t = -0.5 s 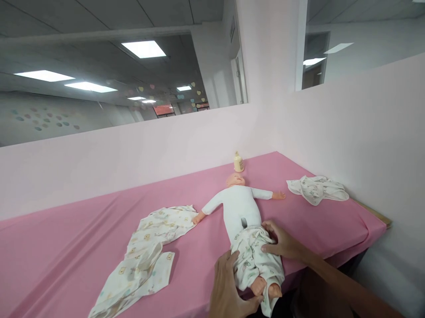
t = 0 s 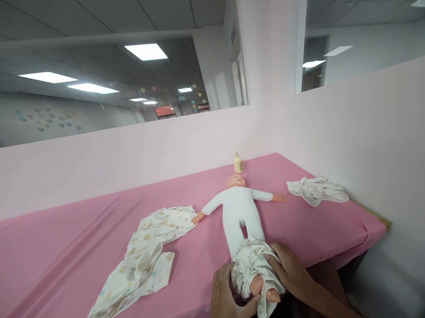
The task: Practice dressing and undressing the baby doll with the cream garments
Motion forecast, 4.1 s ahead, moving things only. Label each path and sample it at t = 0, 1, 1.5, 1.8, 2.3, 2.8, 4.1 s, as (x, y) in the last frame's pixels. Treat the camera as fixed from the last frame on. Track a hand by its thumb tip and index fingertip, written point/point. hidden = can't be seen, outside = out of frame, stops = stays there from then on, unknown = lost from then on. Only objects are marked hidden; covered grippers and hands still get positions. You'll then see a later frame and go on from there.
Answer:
cream baby pants with green print: (255, 268) (260, 289) (261, 301) outside (241, 199) (241, 167) (255, 211)
left hand: (251, 295)/(233, 267) (249, 297)/(235, 277) unknown
right hand: (269, 255)/(273, 265) (270, 299)/(265, 279) outside/(254, 282) unknown

